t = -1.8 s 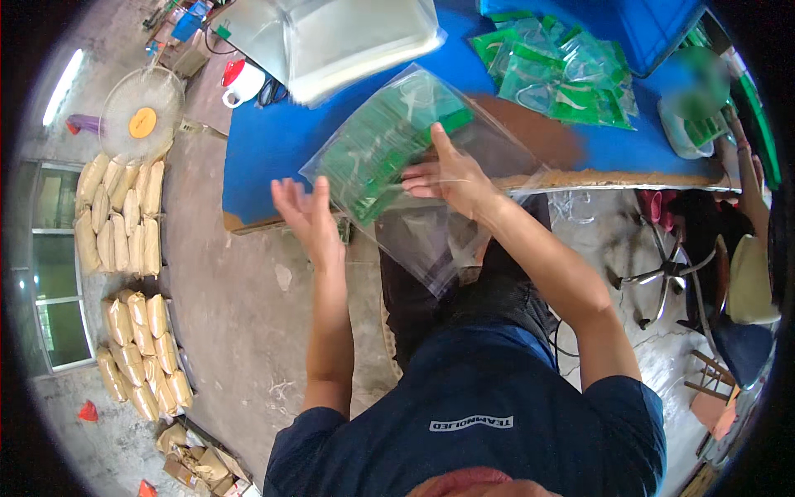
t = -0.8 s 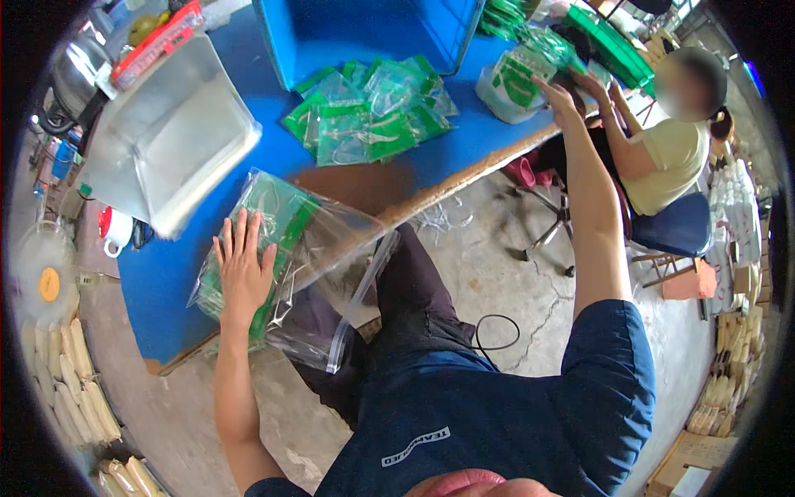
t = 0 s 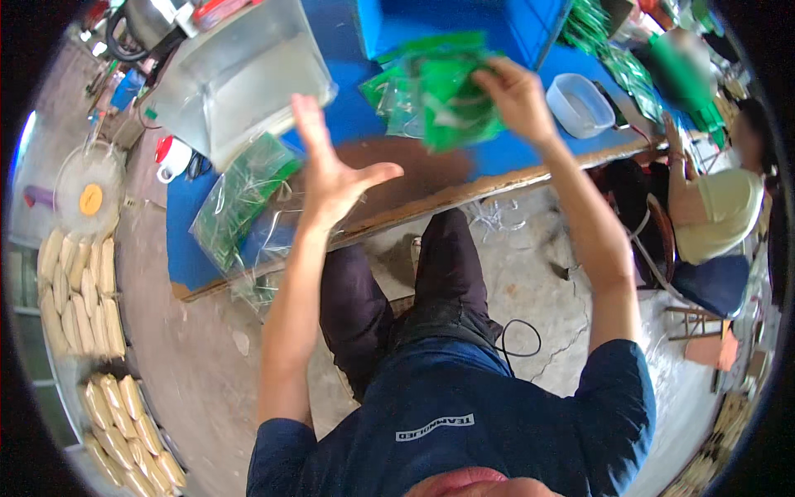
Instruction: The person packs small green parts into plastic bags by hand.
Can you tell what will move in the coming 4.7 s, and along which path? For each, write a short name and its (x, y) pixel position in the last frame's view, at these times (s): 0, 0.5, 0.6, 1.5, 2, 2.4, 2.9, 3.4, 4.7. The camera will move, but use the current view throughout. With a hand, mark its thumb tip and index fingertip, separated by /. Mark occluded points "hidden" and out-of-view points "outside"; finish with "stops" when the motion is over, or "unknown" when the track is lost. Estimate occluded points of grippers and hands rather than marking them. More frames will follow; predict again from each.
large clear plastic bag of green packets: (258, 217) (258, 217) (258, 217) (258, 217) (258, 217) (260, 220) (274, 214) (271, 212) (286, 221)
thick stack of green packets: (452, 93) (362, 145) (367, 161) (364, 160) (391, 181) (372, 201) (352, 206) (295, 181) (316, 168)
left hand: (397, 171)/(291, 97) (372, 192)/(342, 136) (378, 201)/(339, 138) (372, 183)/(362, 158) (309, 213)/(277, 203) (275, 269)/(269, 263) (283, 214)/(279, 215) (334, 182)/(331, 182) (321, 166)/(285, 149)
right hand: (475, 77)/(473, 69) (376, 198)/(389, 131) (384, 206)/(389, 134) (370, 198)/(421, 130) (409, 201)/(424, 150) (406, 193)/(385, 191) (359, 193)/(354, 196) (316, 187)/(305, 184) (332, 162)/(328, 170)

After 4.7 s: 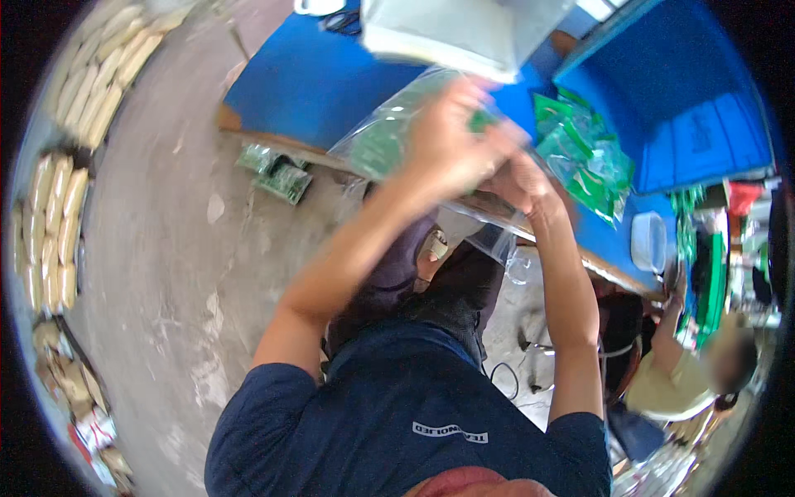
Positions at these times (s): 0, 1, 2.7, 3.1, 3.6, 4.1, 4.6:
large clear plastic bag of green packets: (404, 139) (455, 165) (438, 167) (447, 160) (448, 151) (447, 153) (374, 120)
thick stack of green packets: (470, 122) (445, 132) (454, 122) (460, 115) (469, 118) (477, 114) (408, 90)
left hand: (513, 135)/(489, 91) (401, 157)/(407, 82) (393, 137)/(421, 79) (395, 143)/(414, 84) (396, 140)/(431, 89) (452, 164)/(476, 125) (353, 134)/(395, 119)
right hand: (494, 133)/(471, 131) (456, 169)/(468, 143) (450, 188)/(446, 166) (469, 184)/(485, 154) (430, 208)/(423, 180) (562, 145)/(597, 127) (524, 154)/(556, 124)

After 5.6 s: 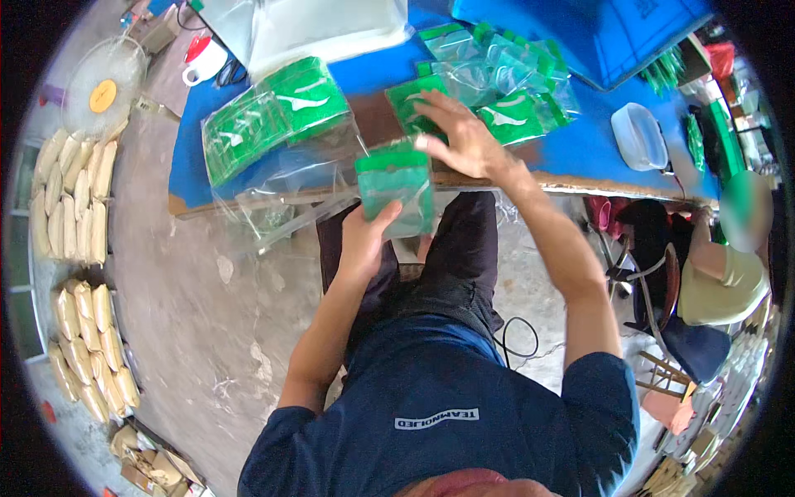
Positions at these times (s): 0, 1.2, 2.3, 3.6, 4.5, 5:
bunch of clear packets with green headers: (395, 189) (430, 189) (399, 197) (430, 127) (403, 168) (402, 184)
small green and clear packet: hidden hidden hidden hidden (493, 100) (479, 138)
left hand: (398, 203)/(400, 196) (438, 216)/(437, 190) (404, 226)/(399, 201) (438, 164)/(423, 131) (407, 208)/(404, 188) (410, 217)/(406, 194)
right hand: (419, 148)/(420, 110) (490, 169)/(477, 178) (478, 152)/(507, 127) (447, 153)/(446, 122) (452, 175)/(441, 160) (472, 184)/(470, 164)

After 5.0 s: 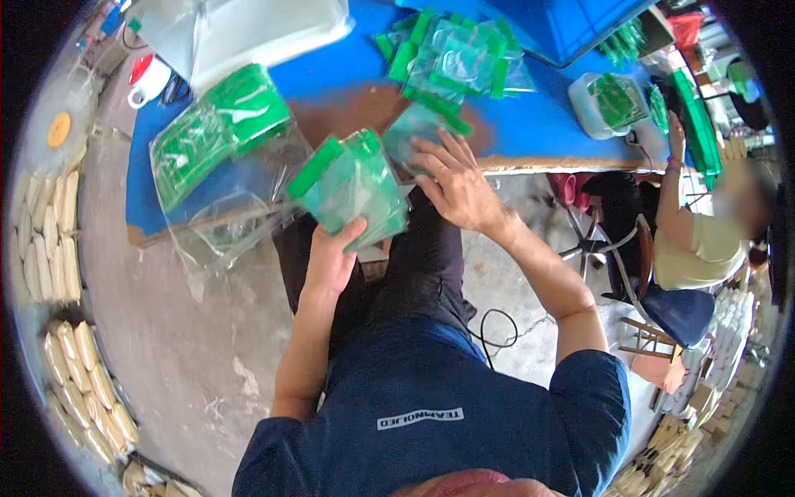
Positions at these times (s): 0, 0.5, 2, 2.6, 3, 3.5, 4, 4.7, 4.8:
bunch of clear packets with green headers: (350, 189) (351, 199) (358, 195) (350, 201) (350, 203) (345, 214) (351, 198) stops
small green and clear packet: hidden hidden hidden hidden hidden (404, 90) (414, 87) (415, 137) (389, 146)
left hand: (362, 221)/(356, 198) (358, 225)/(358, 201) (369, 218)/(359, 197) (355, 225)/(349, 201) (341, 239)/(355, 215) (344, 242)/(340, 217) (355, 230)/(348, 202) (345, 235)/(345, 209) (350, 235)/(348, 209)
right hand: (421, 179)/(418, 158) (401, 148)/(407, 120) (414, 70)/(436, 65) (431, 65)/(442, 52) (406, 180)/(410, 135) (400, 129)/(409, 105) (416, 139)/(410, 120) (421, 164)/(407, 148) (403, 173)/(384, 167)

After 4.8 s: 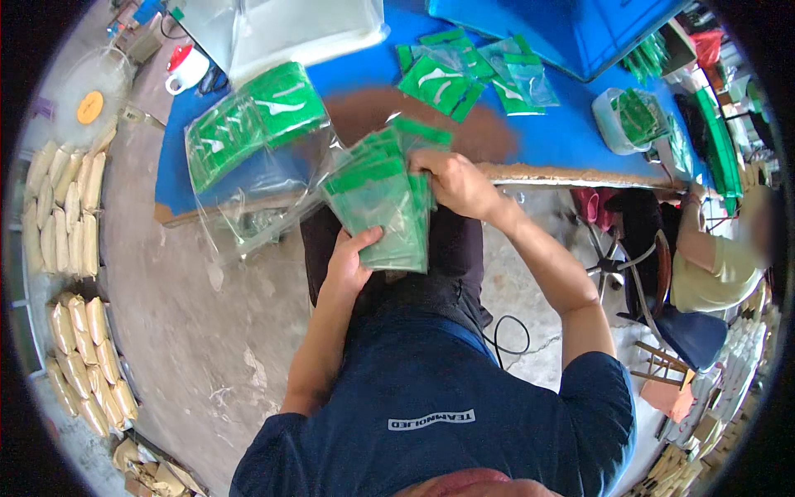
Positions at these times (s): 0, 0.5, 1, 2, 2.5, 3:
bunch of clear packets with green headers: (379, 199) (374, 209) (385, 200) (374, 201) (398, 190) (384, 191)
small green and clear packet: (435, 83) (439, 159) hidden hidden hidden hidden
left hand: (376, 230)/(376, 205) (371, 244)/(375, 211) (387, 245)/(388, 203) (366, 236)/(371, 214) (388, 222)/(395, 201) (378, 224)/(385, 203)
right hand: (432, 174)/(414, 166) (459, 195)/(453, 166) (446, 85)/(456, 66) (432, 182)/(428, 120) (521, 94)/(539, 79) (477, 125)/(496, 94)

